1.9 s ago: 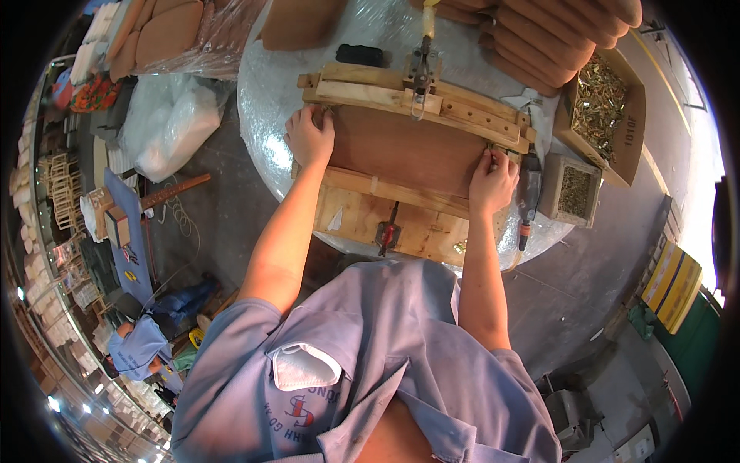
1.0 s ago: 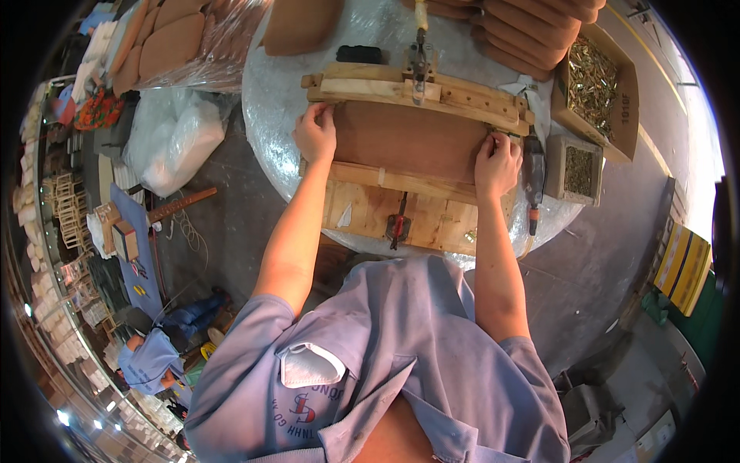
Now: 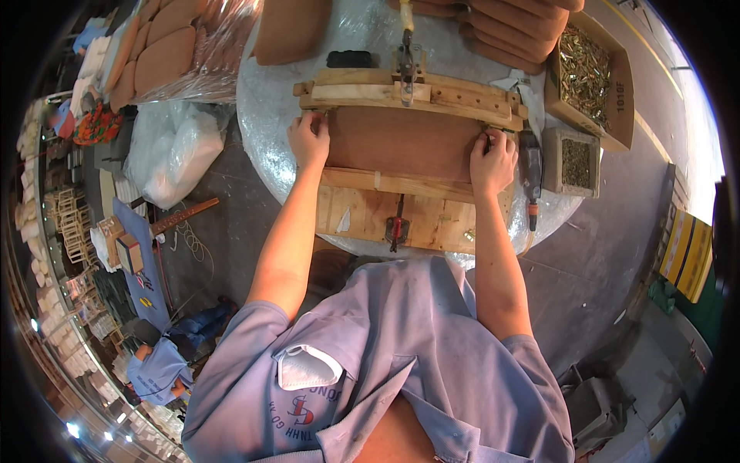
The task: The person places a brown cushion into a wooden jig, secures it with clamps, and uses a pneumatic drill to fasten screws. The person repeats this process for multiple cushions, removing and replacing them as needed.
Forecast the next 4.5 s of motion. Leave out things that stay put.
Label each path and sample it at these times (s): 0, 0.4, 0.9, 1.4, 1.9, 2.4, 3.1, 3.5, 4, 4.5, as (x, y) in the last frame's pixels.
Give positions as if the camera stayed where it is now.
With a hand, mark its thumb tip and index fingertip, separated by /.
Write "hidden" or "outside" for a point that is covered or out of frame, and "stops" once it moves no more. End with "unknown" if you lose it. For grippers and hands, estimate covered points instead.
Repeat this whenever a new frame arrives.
left hand: (325, 122)/(322, 119) (326, 127)/(324, 118) (323, 143)/(324, 118) (322, 135)/(324, 119) stops
right hand: (484, 138)/(491, 134) (485, 137)/(494, 136) (483, 137)/(492, 138) (573, 159)/(584, 151) (571, 150)/(584, 146) (563, 149)/(573, 150) (558, 147)/(565, 152) (556, 152)/(560, 155) (556, 161)/(557, 161) (561, 160)/(560, 159)

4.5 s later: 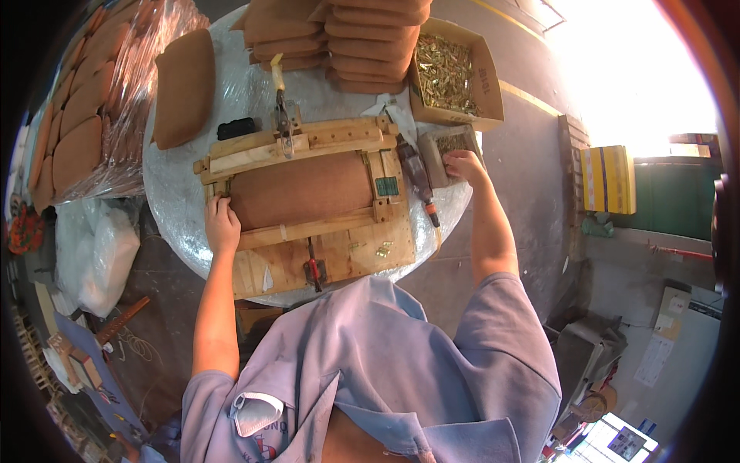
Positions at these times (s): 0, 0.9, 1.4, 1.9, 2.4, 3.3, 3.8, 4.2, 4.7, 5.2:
pneumatic screwdriver: (416, 172) (416, 172) (416, 172) (416, 172) (416, 172) (416, 172) (416, 172) (416, 172) (416, 172) (407, 158)
handful of brass screws: (450, 164) (389, 227) (366, 238) stops
left hand: (227, 207)/(228, 199) (227, 206)/(228, 198) (228, 205)/(228, 197) (228, 205)/(228, 196) (228, 205)/(227, 196) (335, 221)/(337, 220) (354, 236)/(354, 233) (360, 231)/(359, 232) (327, 217)/(339, 229) (294, 230)/(316, 223)
right hand: (444, 157)/(443, 157) (394, 222)/(389, 219) (364, 235)/(366, 235) (371, 234)/(369, 231) (373, 232)/(371, 228) (379, 230)/(371, 222) (377, 230)/(371, 224) (380, 230)/(374, 225) (380, 216)/(383, 196) (403, 169)/(414, 150)

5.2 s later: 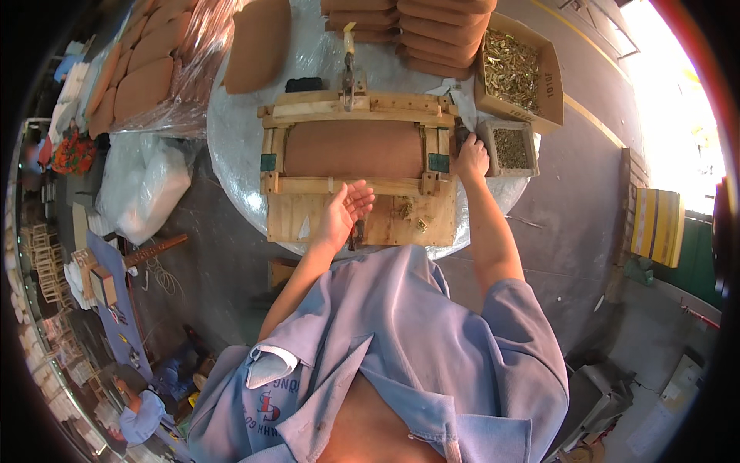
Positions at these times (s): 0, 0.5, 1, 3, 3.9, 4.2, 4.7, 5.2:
pneumatic screwdriver: (464, 145) (474, 180) (452, 267) (490, 233) (482, 235) (481, 236) (481, 239) (476, 241)
left hand: (341, 183)/(363, 183) (348, 195)/(355, 179) (376, 208)/(379, 211) (384, 171)/(409, 195) (359, 176)/(371, 175) (359, 181)/(369, 175) (349, 172)/(358, 181) (356, 176)/(365, 180)
right hand: (459, 154)/(472, 138) (471, 193)/(484, 167) (451, 281)/(459, 250) (512, 235)/(516, 208) (505, 240)/(507, 212) (504, 241)/(507, 213) (502, 244)/(506, 218) (497, 244)/(500, 219)

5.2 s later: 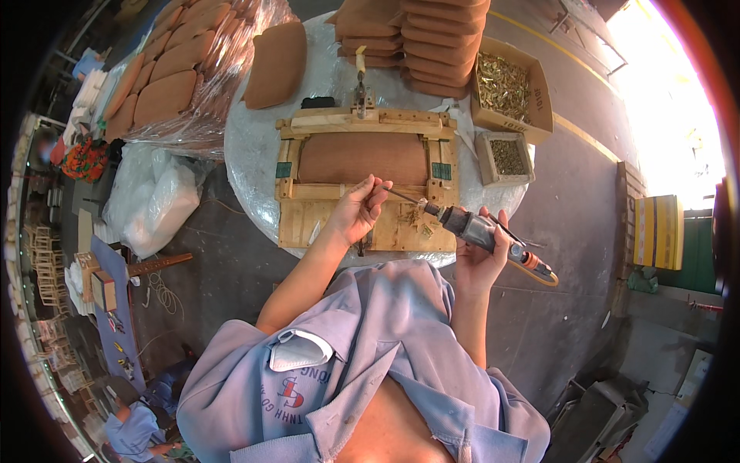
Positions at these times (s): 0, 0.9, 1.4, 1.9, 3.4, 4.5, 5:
pneumatic screwdriver: (480, 231) (477, 228) (482, 221) (495, 198) (498, 180) (499, 157) (489, 146)
left hand: (367, 177)/(376, 180) (379, 176)/(378, 196) (395, 172)/(390, 193) (391, 150)/(401, 162) (424, 165)/(423, 163) (424, 156)/(420, 153) (425, 156)/(420, 162)
right hand: (500, 230)/(501, 211) (492, 223)/(495, 208) (496, 215)/(499, 204) (507, 191)/(513, 184) (509, 172)/(515, 165) (486, 149)/(500, 137) (470, 137)/(484, 126)

